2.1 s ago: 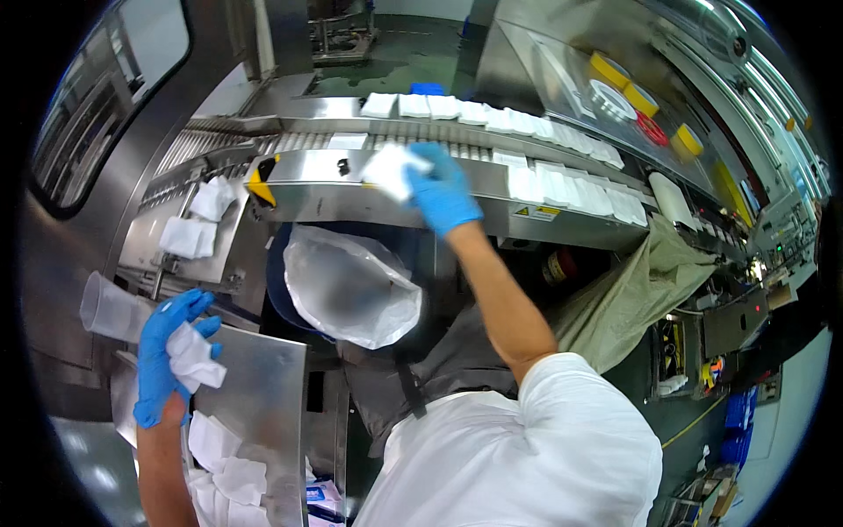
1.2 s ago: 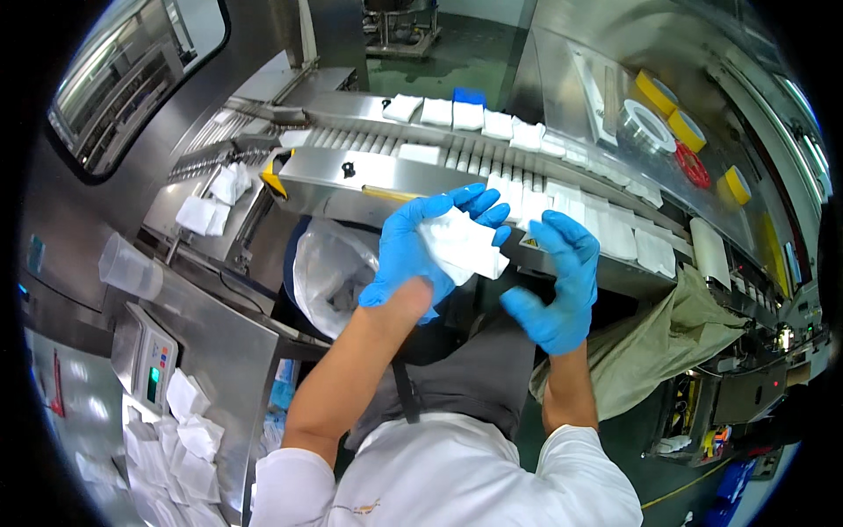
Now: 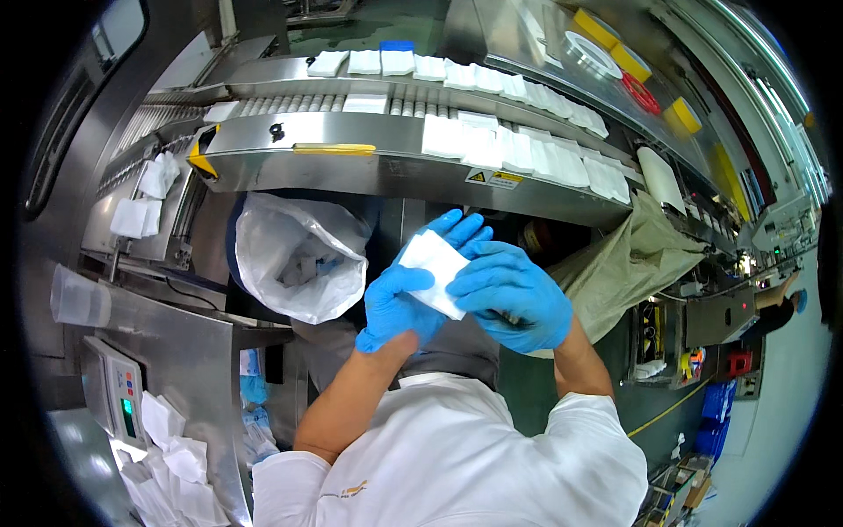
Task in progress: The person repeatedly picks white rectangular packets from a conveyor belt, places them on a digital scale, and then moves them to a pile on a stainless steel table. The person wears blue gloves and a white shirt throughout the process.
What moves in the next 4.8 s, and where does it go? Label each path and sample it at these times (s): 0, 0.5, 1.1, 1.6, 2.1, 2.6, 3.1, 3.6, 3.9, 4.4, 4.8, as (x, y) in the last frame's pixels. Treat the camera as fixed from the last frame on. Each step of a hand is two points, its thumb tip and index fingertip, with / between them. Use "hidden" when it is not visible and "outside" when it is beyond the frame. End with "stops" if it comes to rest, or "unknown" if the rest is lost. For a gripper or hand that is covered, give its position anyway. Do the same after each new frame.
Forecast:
white folded wipe packet: (433, 273) (465, 283) (451, 285) (440, 301) (442, 307) (434, 293) (409, 311) (288, 378) (109, 411) (94, 369) (94, 369)
left hand: (424, 279)/(460, 213) (486, 312)/(481, 243) (427, 282)/(440, 270) (413, 280)/(456, 270) (412, 288)/(460, 271) (428, 303)/(443, 268) (408, 310)/(408, 279) (294, 406)/(265, 372) (111, 429)/(99, 418) (88, 388)/(75, 385) (71, 390)/(81, 393)
right hand: (477, 314)/(468, 308) (493, 283)/(489, 275) (485, 289)/(493, 272) (470, 312)/(470, 298) (466, 308)/(469, 290) (460, 302)/(462, 271) (423, 292)/(430, 282) (299, 345)/(292, 336) (264, 342)/(267, 343) (151, 302)/(161, 300) (93, 306)/(110, 296)

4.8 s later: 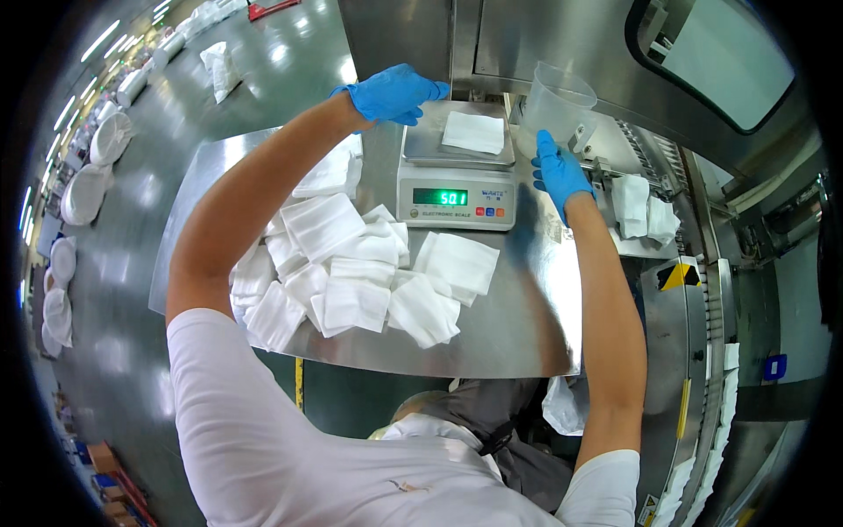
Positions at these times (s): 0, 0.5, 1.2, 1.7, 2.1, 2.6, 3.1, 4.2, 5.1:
white folded wipe packet: (473, 132) (466, 138) (672, 368) (674, 463) (657, 456) (691, 426) hidden hidden hidden
small stack of white wipe packets: (458, 265) (458, 265) (458, 265) (458, 265) (458, 265) (458, 265) (458, 265) (458, 265) (565, 316)
left hand: (452, 90)/(433, 97) (474, 120)/(483, 129) (679, 369)/(683, 347) (655, 422)/(674, 405) (627, 433)/(651, 418) (609, 423)/(635, 399) (596, 439)/(622, 421) (455, 425)/(473, 395) (570, 398)/(578, 361)
right hand: (539, 136)/(539, 150) (497, 140)/(498, 148) (691, 387)/(682, 381) (690, 460)/(704, 459) (657, 465)/(677, 457) (694, 482)/(696, 487) (655, 481)/(678, 469) (517, 301)/(534, 270) (563, 308)/(574, 303)

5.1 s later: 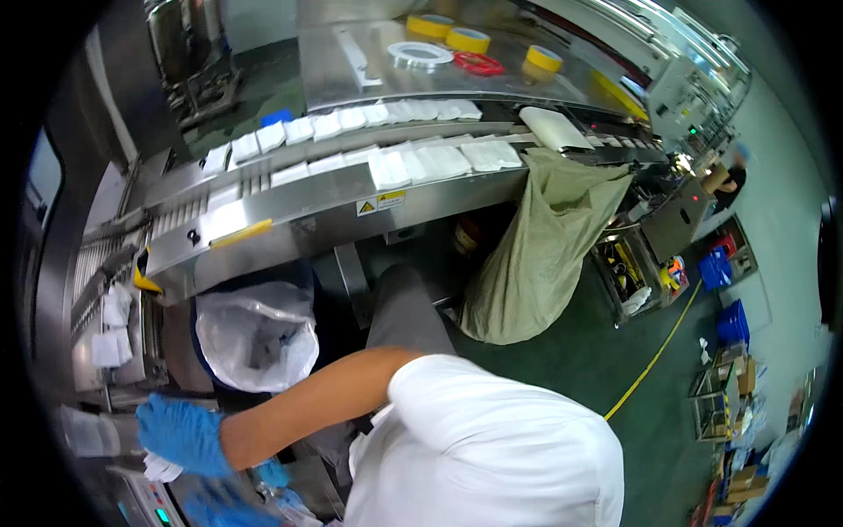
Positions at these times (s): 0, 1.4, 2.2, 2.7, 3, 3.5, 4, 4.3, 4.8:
small stack of white wipe packets: (163, 464) (257, 406) (258, 443) (270, 462) (289, 430) (295, 415) (299, 408) stops
white folded wipe packet: hidden hidden (238, 410) (266, 415) (269, 382) (270, 372) (275, 365) stops
left hand: (210, 450)/(200, 424) (222, 423)/(245, 353) (223, 434)/(229, 393) (226, 455)/(252, 395) (274, 412)/(260, 378) (285, 399)/(263, 371) (290, 395)/(268, 366) (296, 391)/(274, 362) (289, 397)/(276, 363)
right hand: (169, 450)/(165, 436) (325, 407)/(265, 378) (269, 397)/(233, 389) (287, 382)/(263, 398) (285, 344)/(259, 331) (293, 351)/(294, 338) (300, 356)/(298, 345) (296, 353)/(298, 337) (303, 361)/(291, 347)

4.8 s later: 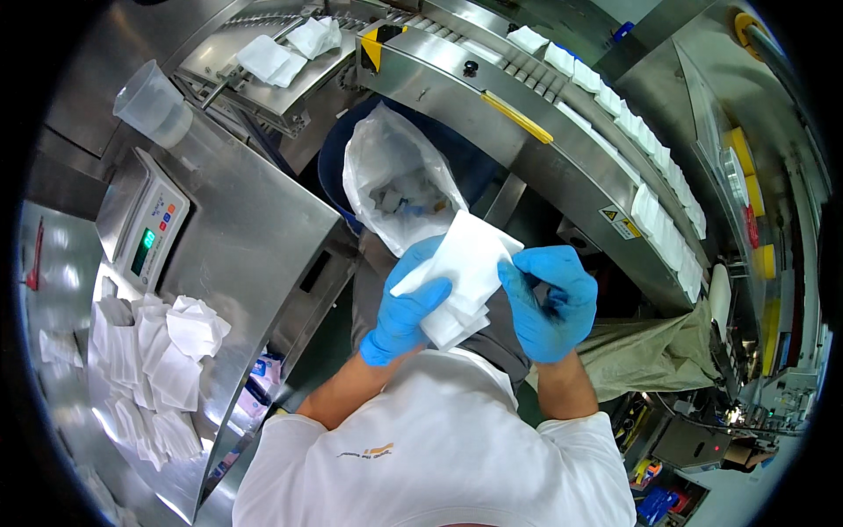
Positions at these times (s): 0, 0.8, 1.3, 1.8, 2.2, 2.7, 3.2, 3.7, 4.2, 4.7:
small stack of white wipe packets: (450, 312) (324, 337) (109, 347) (92, 259) (104, 240) (103, 171) (116, 111) (109, 221) (86, 249) (104, 232)
white folded wipe packet: (468, 257) (336, 241) (119, 201) (119, 201) (128, 187) (115, 99) (126, 46) (131, 174) stops
left hand: (444, 285)/(452, 242) (306, 314)/(333, 273) (78, 315)/(92, 286) (74, 226)/(83, 222) (89, 204)/(102, 198) (97, 124)/(110, 115) (112, 67)/(115, 66) (94, 196)/(101, 194) (75, 213)/(85, 212) (98, 188)/(108, 185)
right hand: (501, 276)/(520, 262) (338, 217)/(343, 196) (130, 156)/(147, 139) (146, 135)/(177, 133) (136, 152)/(168, 142) (125, 71)/(134, 74) outside/(150, 19) (175, 85)/(190, 75) (196, 110)/(219, 96) (153, 134)/(186, 127)

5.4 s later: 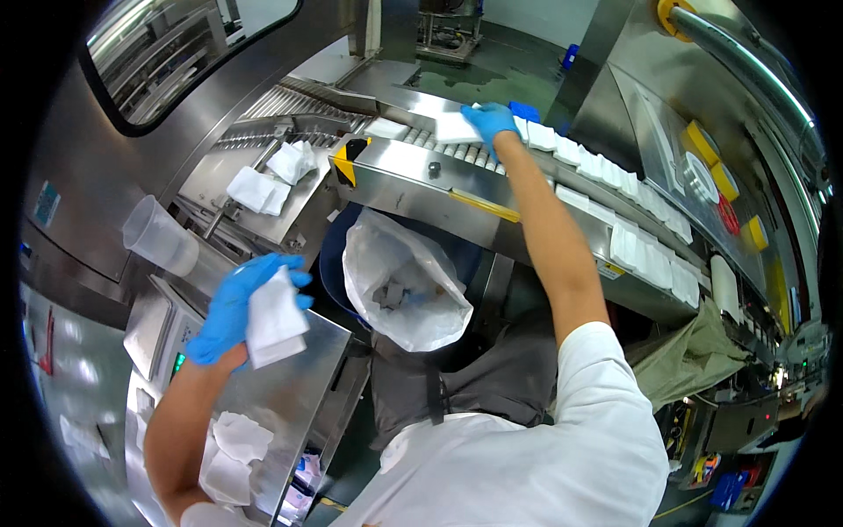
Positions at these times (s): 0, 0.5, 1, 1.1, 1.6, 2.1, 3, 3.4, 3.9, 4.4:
small stack of white wipe packets: (275, 320) (415, 266) (394, 309) (381, 335) (156, 408) (139, 381) (150, 339) (151, 325) (143, 330) (149, 325)
white folded wipe packet: (458, 128) (472, 163) hidden hidden hidden hidden hidden hidden hidden hidden
white folded wipe packet: hidden hidden (399, 296) (371, 287) (147, 313) (144, 333) (165, 297) (253, 317) (242, 279) (234, 267)
left hand: (272, 256)/(298, 260) (386, 202)/(410, 218) (363, 230)/(406, 258) (345, 246)/(395, 276) (130, 379)/(137, 357) (114, 352)/(124, 344) (131, 309)/(138, 299) (129, 312)/(119, 300) (123, 323)/(110, 286) (145, 335)/(138, 287)
right hand: (457, 119)/(468, 119) (437, 279)/(425, 225) (423, 310)/(400, 276) (408, 296)/(391, 266) (153, 286)/(157, 284) (169, 260)/(186, 251) (167, 270)/(183, 264) (252, 292)/(261, 286) (249, 260)/(251, 254) (238, 254)/(240, 249)

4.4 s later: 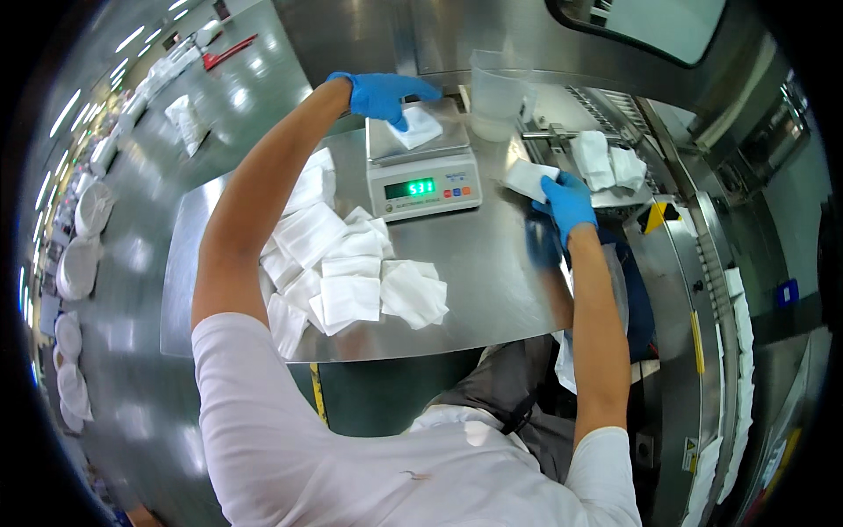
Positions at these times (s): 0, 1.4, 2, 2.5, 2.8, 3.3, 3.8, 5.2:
small stack of white wipe packets: (416, 128) (511, 167) (511, 167) (511, 167) (511, 167) (511, 167) (511, 167) hidden
white folded wipe packet: (531, 180) (521, 218) (521, 218) (521, 218) (521, 218) (521, 218) (521, 218) hidden
loose bunch of white wipe packets: (414, 292) (414, 292) (445, 302) (480, 304) (455, 289) (440, 306) (293, 198) (573, 197)
white folded wipe packet: hidden hidden hidden hidden (474, 305) (462, 162) (422, 131) (621, 209)
left hand: (403, 129)/(438, 96) (358, 325)/(362, 297) (418, 327)/(446, 300) (444, 299)/(479, 265) (415, 303)/(449, 254) (437, 311)/(434, 282) (277, 177)/(307, 162) (600, 177)/(596, 176)
right hand: (542, 177)/(541, 173) (460, 283)/(470, 262) (460, 331)/(468, 271) (494, 338)/(541, 287) (486, 338)/(513, 318) (483, 152)/(497, 132) (473, 110)/(484, 111) (621, 221)/(620, 200)

